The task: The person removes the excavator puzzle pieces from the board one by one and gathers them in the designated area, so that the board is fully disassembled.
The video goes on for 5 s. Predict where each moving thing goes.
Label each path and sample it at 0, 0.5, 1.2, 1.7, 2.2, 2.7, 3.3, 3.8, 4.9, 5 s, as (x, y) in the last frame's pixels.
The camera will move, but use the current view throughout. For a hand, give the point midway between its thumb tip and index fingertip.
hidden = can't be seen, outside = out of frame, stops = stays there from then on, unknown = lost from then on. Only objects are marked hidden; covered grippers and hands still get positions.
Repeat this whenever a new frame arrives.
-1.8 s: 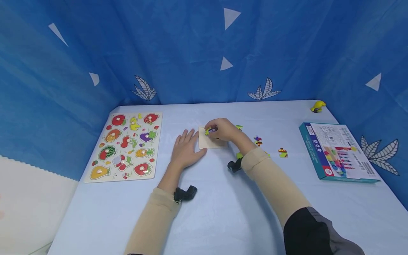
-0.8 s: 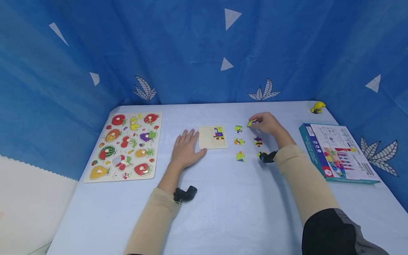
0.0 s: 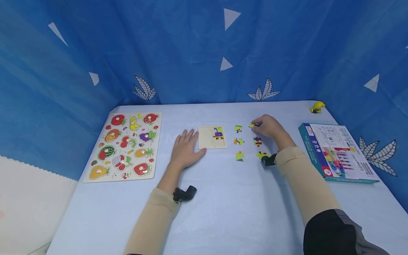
right hand: (253, 127) (252, 126) (220, 135) (216, 136) stops

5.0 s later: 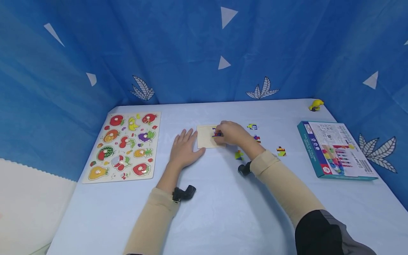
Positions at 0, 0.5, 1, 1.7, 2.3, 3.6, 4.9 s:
purple and yellow striped puzzle piece: (218, 135) (227, 133) (270, 131) (274, 135) hidden (275, 136) (275, 136)
right hand: (215, 138) (225, 137) (268, 136) (274, 139) (252, 131) (214, 135) (215, 136)

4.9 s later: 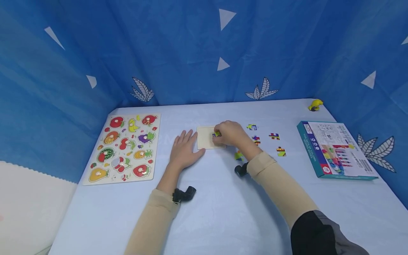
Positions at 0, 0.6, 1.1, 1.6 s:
yellow-green puzzle piece with purple excavator arm: (217, 133) (247, 124) (269, 123) hidden
right hand: (214, 137) (245, 126) (267, 125) unknown

